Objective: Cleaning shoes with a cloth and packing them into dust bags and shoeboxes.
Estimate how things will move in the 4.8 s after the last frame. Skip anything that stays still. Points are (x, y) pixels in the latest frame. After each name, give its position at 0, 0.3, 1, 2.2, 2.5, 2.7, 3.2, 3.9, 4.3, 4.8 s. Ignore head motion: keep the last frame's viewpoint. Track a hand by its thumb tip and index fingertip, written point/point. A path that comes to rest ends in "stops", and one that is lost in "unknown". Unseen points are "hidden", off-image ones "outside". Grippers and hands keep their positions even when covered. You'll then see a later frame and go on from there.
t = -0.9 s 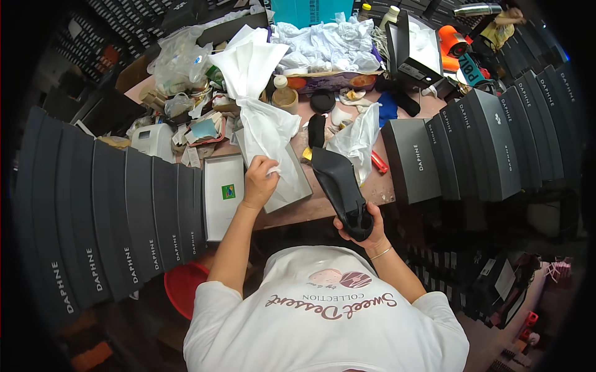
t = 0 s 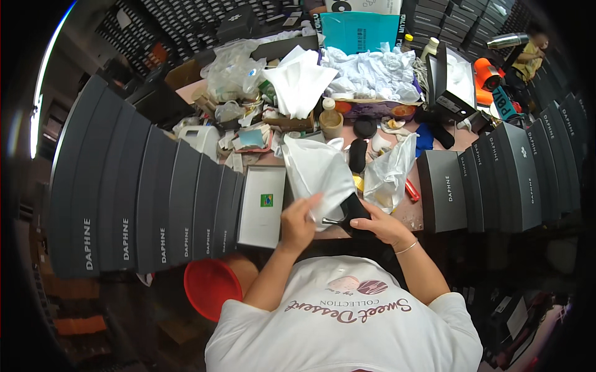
white dust bag: (317, 175) (327, 172) (292, 167) (313, 173) (313, 173) hidden hidden hidden hidden hidden
shoe wrapped in white dust bag: (389, 174) (389, 174) (389, 174) (408, 157) (361, 172) (341, 182) (306, 191) stops
gray shoebox base: (303, 181) (303, 181) (303, 181) (303, 181) (303, 181) (303, 181) (312, 177) (316, 202) stops
gray shoebox lid with white interior: (263, 206) (263, 206) (263, 206) (263, 206) (263, 206) (263, 206) (262, 203) (266, 214) (270, 218) (266, 216)
small white paper label: (237, 163) (237, 163) (237, 163) (237, 163) (237, 163) (237, 163) (237, 163) (237, 163) (237, 163) (247, 153)
left hand: (311, 210)/(318, 194) (317, 222)/(327, 206) (281, 196)/(283, 191) (356, 155)/(362, 168) (360, 182)/(369, 179) (324, 185)/(319, 159) (293, 206)/(282, 194) (289, 236)/(284, 231) (294, 239)/(289, 233) (289, 234)/(285, 231)
right hand: (353, 217)/(344, 206) (321, 206)/(324, 195) (293, 221)/(288, 206) (417, 137)/(409, 126) (348, 231)/(342, 229) (377, 207)/(369, 184) (344, 207)/(349, 186) (255, 164)/(249, 159) (244, 165)/(240, 162) (263, 152)/(267, 149)

